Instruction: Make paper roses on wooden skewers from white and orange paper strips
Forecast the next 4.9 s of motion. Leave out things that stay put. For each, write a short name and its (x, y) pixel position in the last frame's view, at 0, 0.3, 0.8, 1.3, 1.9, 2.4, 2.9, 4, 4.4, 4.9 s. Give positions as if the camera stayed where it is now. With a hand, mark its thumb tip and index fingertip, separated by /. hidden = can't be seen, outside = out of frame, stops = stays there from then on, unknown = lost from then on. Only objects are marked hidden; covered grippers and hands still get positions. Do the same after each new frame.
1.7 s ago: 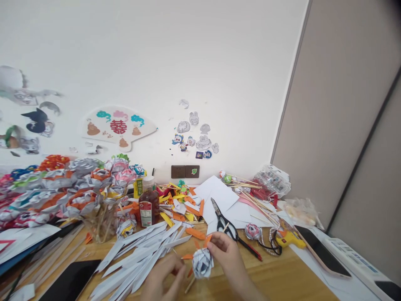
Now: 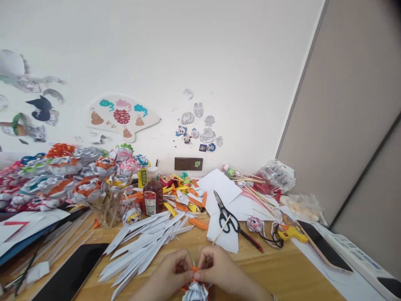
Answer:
white and orange paper rose: (196, 291) (195, 291) (194, 292) (193, 294) (195, 292) (195, 292) (192, 286) (201, 251) (194, 230) (199, 238)
left hand: (204, 276)/(190, 275) (203, 279)/(192, 275) (196, 279)/(188, 278) (189, 281)/(191, 285) (196, 261)/(196, 260) (196, 261)/(189, 267) (194, 252)/(187, 259) (186, 243)/(181, 249) (186, 243)/(182, 249) (183, 241)/(184, 239)
right hand: (190, 279)/(200, 272) (190, 276)/(201, 270) (192, 280)/(200, 274) (195, 283)/(199, 278) (198, 276)/(194, 276) (191, 272)/(188, 280) (196, 281)/(183, 275) (206, 234)/(204, 238) (205, 236)/(204, 244) (209, 234)/(207, 235)

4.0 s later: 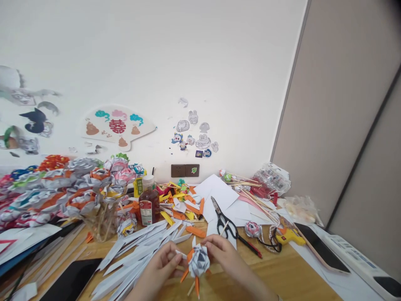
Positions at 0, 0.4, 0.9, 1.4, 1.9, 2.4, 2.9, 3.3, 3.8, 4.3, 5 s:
white and orange paper rose: (199, 261) (191, 239) (197, 247) (193, 286) (189, 264) (194, 264) (194, 274) (192, 283) (189, 300) outside outside
left hand: (183, 253)/(178, 260) (183, 253)/(179, 260) (180, 252)/(181, 249) (191, 262)/(187, 266) (182, 248)/(182, 248) (181, 258)/(185, 246) (186, 270)/(196, 259) (191, 268)/(192, 273) (195, 283)/(187, 288) (195, 289)/(186, 288) (191, 295)/(186, 293)
right hand: (203, 242)/(202, 247) (202, 244)/(202, 253) (206, 242)/(205, 243) (195, 265)/(195, 267) (199, 251)/(199, 249) (201, 255)/(198, 255) (198, 261)/(195, 267) (195, 270)/(194, 269) (192, 293)/(201, 291) (185, 300)/(196, 290) (192, 300)/(195, 290)

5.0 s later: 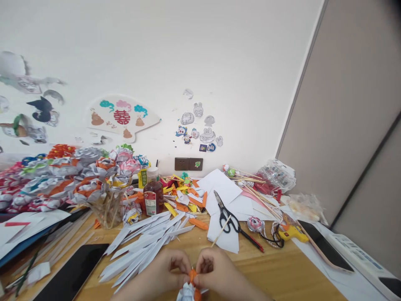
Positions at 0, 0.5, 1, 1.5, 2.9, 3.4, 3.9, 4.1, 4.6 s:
white and orange paper rose: (189, 292) (190, 293) (192, 295) (191, 295) (196, 289) (192, 283) (192, 278) (188, 269) (191, 252)
left hand: (194, 282)/(189, 280) (187, 284)/(189, 286) (183, 290)/(190, 293) (195, 278)/(192, 277) (199, 258)/(186, 264) (193, 253)/(185, 258) (195, 261)/(186, 258) (192, 250)/(185, 252) (185, 237)/(187, 241)
right hand: (194, 286)/(197, 277) (199, 284)/(197, 282) (198, 294)/(198, 285) (197, 287)/(189, 284) (192, 274)/(190, 286) (191, 275)/(183, 271) (198, 256)/(187, 264) (195, 255)/(190, 264) (204, 248)/(194, 243)

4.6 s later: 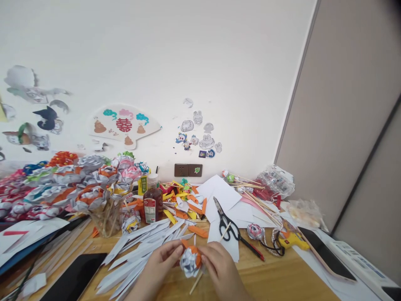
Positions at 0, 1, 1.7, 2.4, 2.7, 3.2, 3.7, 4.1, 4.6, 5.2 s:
white and orange paper rose: (190, 261) (191, 285) outside (196, 300) (197, 300) outside outside stops
left hand: (184, 245)/(187, 249) (192, 265)/(188, 272) (192, 284)/(191, 291) (191, 285)/(192, 290) (191, 285)/(195, 289) (194, 287)/(195, 300) (200, 278)/(197, 281) (200, 279)/(192, 281) (196, 279)/(192, 282) (194, 278)/(191, 281)
right hand: (203, 256)/(194, 251) (195, 268)/(197, 272) (198, 285)/(197, 282) (199, 281)/(197, 281) (200, 281)/(196, 281) (201, 289)/(198, 290) (199, 286)/(194, 286) (196, 288)/(192, 288) (195, 284)/(192, 290) (194, 287)/(187, 293)

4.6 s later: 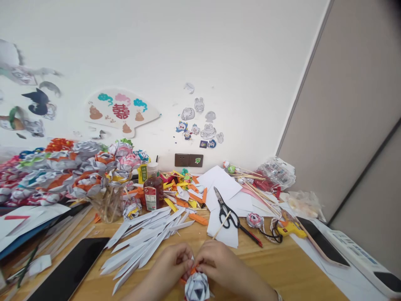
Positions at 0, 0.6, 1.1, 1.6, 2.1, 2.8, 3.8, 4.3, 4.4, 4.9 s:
white and orange paper rose: (197, 286) (195, 284) (196, 279) (193, 283) (192, 290) (191, 296) (190, 290) (190, 289) (189, 288) (192, 285)
left hand: (196, 263)/(192, 265) (194, 262)/(191, 265) (197, 257)/(190, 260) (193, 264)/(191, 277) (187, 276)/(187, 286) (186, 279)/(188, 287) (196, 266)/(188, 268) (198, 262)/(186, 271) (196, 262)/(185, 271) (192, 258)/(186, 269)
right hand: (195, 267)/(192, 273) (194, 270)/(187, 275) (198, 260)/(191, 259) (196, 264)/(188, 260) (198, 274)/(190, 267) (197, 279)/(190, 271) (187, 271)/(187, 274) (189, 266)/(190, 272) (189, 268)/(190, 272) (192, 262)/(192, 271)

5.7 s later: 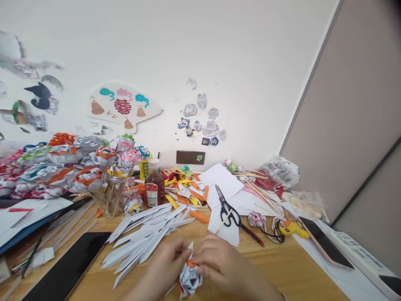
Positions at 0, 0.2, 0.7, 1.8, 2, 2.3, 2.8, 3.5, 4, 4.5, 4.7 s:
white and orange paper rose: (190, 277) (189, 273) (190, 278) (192, 259) (193, 260) (192, 259) (191, 257) (192, 271) (192, 273) (193, 272) (197, 278)
left hand: (196, 249)/(187, 260) (194, 245)/(186, 255) (198, 252)/(192, 259) (190, 246)/(194, 243) (191, 247)/(194, 242) (192, 243)/(190, 244) (190, 246)/(191, 253) (191, 252)/(188, 257) (191, 256)/(184, 259) (196, 256)/(188, 260) (199, 264)/(188, 266)
right hand: (197, 273)/(186, 268) (198, 277)/(185, 271) (195, 256)/(193, 246) (201, 252)/(194, 241) (199, 250)/(190, 244) (198, 250)/(194, 250) (197, 249)/(193, 253) (190, 256)/(198, 254) (192, 259)/(194, 258) (196, 258)/(194, 257) (195, 267)/(196, 262)

